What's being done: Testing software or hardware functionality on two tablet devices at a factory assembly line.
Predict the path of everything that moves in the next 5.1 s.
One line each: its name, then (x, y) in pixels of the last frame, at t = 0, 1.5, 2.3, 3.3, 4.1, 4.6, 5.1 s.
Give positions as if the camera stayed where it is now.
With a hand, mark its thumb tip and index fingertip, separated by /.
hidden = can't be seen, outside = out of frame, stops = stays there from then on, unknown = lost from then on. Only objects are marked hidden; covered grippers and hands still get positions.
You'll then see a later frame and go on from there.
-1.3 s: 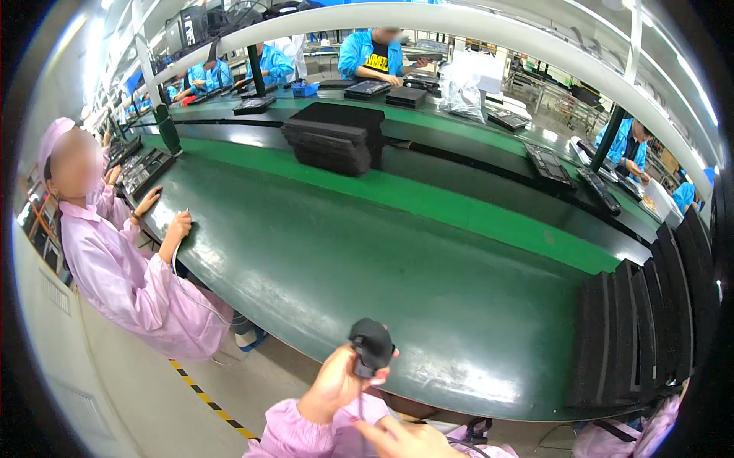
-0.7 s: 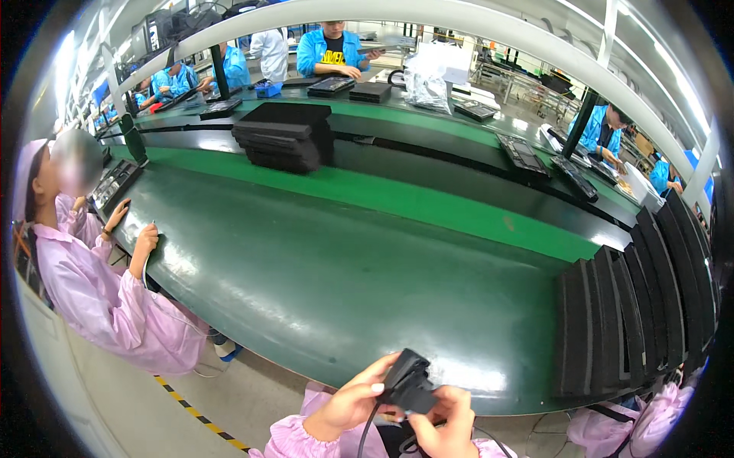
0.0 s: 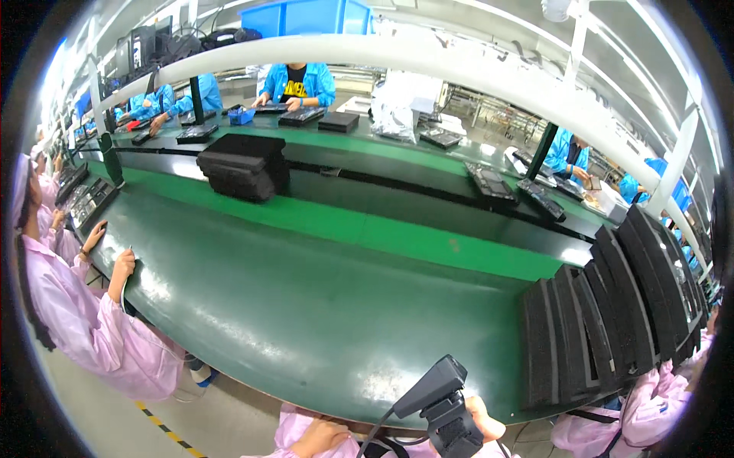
black wrist camera with strap: (440, 403) (383, 381) (379, 417) (370, 406) (381, 413) (264, 376) hidden
left hand: (346, 445)/(349, 436) (383, 402)/(402, 401) (349, 420)/(396, 408) (378, 425)/(355, 446) (383, 425)/(374, 449) (238, 412)/(267, 400) (185, 453)/(192, 456)
right hand: (448, 411)/(436, 412) (418, 404)/(429, 369) (391, 437)/(414, 389) (402, 422)/(418, 392) (398, 411)/(407, 374) (457, 432)/(459, 407) outside

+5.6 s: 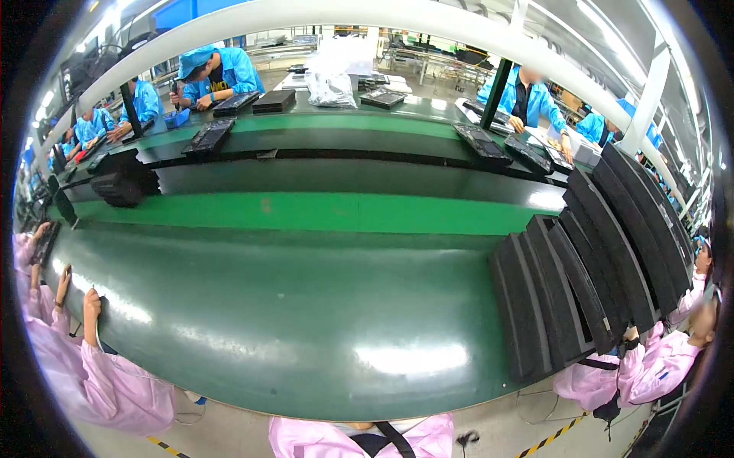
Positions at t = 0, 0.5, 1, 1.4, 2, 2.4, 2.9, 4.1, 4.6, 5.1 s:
left hand: outside outside outside outside outside outside outside (226, 434)/(242, 439) outside (283, 411)/(277, 406)
right hand: (505, 456)/(498, 456) (498, 451)/(491, 452) (492, 448)/(484, 450) (492, 445)/(483, 447) (493, 440)/(484, 443) (493, 439)/(484, 442) (501, 437)/(491, 442) (447, 440)/(446, 446) (359, 440)/(337, 435) outside/(322, 454)

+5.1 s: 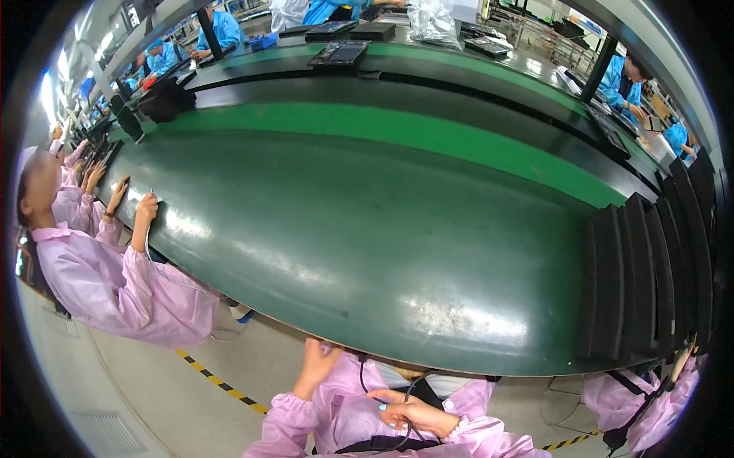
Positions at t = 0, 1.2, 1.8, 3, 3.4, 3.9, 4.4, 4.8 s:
black wrist camera with strap: hidden (369, 387) (369, 406) (350, 383) (346, 371) (322, 370) (287, 385) (266, 387)
left hand: (335, 343)/(329, 336) (349, 414)/(350, 404) (343, 404)/(342, 383) (366, 411)/(366, 403) (368, 404)/(370, 394) (344, 367)/(328, 341) (327, 364)/(294, 336) (266, 306)/(253, 300)
right hand: (382, 410)/(366, 397) (371, 398)/(370, 357) (373, 417)/(376, 383) (369, 388)/(361, 374) (369, 383)/(369, 385) (351, 386)/(348, 383) (330, 394)/(326, 387) (310, 412)/(308, 402)

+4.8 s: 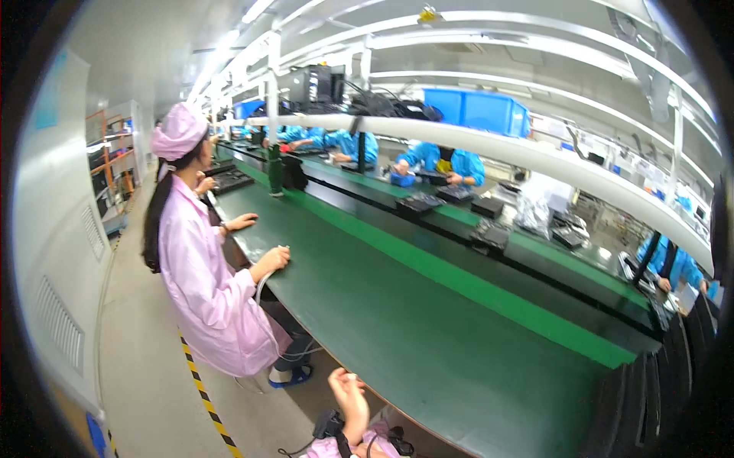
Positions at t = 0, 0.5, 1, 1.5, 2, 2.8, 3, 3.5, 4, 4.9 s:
black wrist camera with strap: (328, 426) (332, 426) (346, 427) (359, 428) (371, 429) (385, 425) (371, 422) (374, 416) (393, 426) (358, 449)
black wrist camera with strap: (399, 439) hidden hidden hidden hidden hidden hidden (418, 432) (424, 434) outside
left hand: (356, 377)/(346, 368) (394, 391)/(399, 393) outside outside (435, 392)/(433, 392) (449, 419)/(448, 416) (456, 408)/(458, 414) outside outside outside/(462, 449)
right hand: outside/(346, 454) (370, 446)/(365, 448) (383, 453)/(381, 451) outside/(397, 454) outside/(380, 446) (426, 440)/(435, 440) (414, 447)/(417, 451) outside outside/(414, 450) (593, 451)/(579, 453)

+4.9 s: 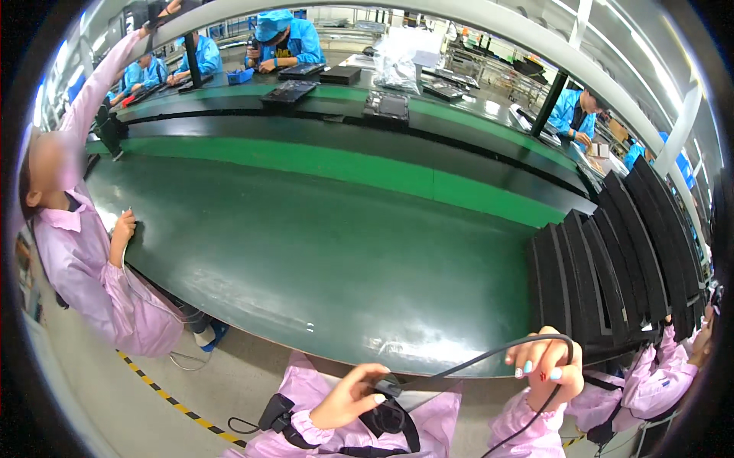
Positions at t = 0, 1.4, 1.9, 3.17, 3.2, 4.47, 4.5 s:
black wrist camera with strap: (279, 414) (310, 375) (297, 378) (307, 415) (307, 417) (344, 393) (347, 393)
black wrist camera with strap: (388, 406) (413, 287) (414, 297) (468, 338) (468, 332) (482, 327) (484, 333)
left hand: (384, 400)/(387, 372) (413, 312)/(405, 293) (419, 343)/(421, 331) (436, 393)/(435, 379) (434, 391)/(434, 380) (469, 380)/(462, 346) (469, 379)/(462, 346)
right hand: (551, 376)/(532, 376) (420, 313)/(413, 294) (412, 309)/(409, 295) (489, 387)/(495, 274) (488, 386)/(508, 271) (488, 266)/(492, 252) (498, 271)/(501, 255)

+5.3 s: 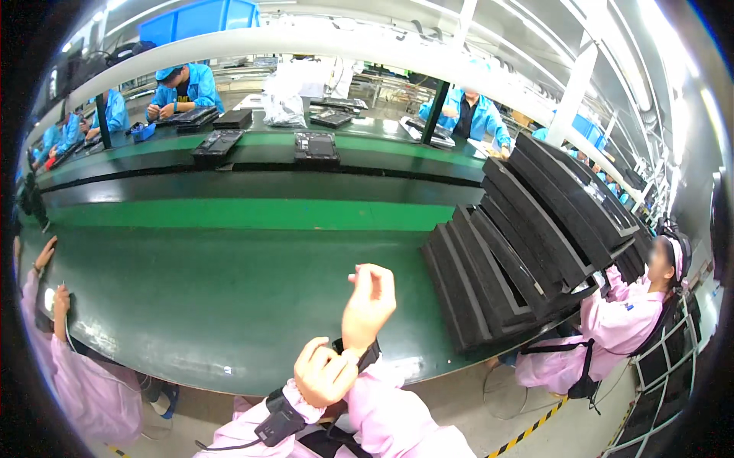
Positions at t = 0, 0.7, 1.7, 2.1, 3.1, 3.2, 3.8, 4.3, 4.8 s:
black wrist camera with strap: (279, 421) (257, 430) hidden hidden (284, 381) (289, 385) (282, 385) (304, 387) hidden
black wrist camera with strap: (358, 353) (423, 350) (440, 352) (432, 361) (447, 336) (450, 341) (425, 365) (429, 372) (623, 328)
left hand: (350, 373)/(349, 368) (362, 399)/(351, 367) (404, 376)/(398, 358) (429, 346)/(420, 348) (403, 355)/(413, 343) (407, 357)/(418, 344) (411, 347)/(410, 339) (418, 353)/(421, 346) outside/(191, 409)
right hand: (367, 272)/(365, 270) (317, 275)/(313, 279) (393, 259)/(394, 263) (419, 282)/(419, 282) (370, 290)/(376, 289) (369, 302)/(373, 300) (434, 281)/(425, 287) (418, 288)/(407, 296) (634, 241)/(626, 259)

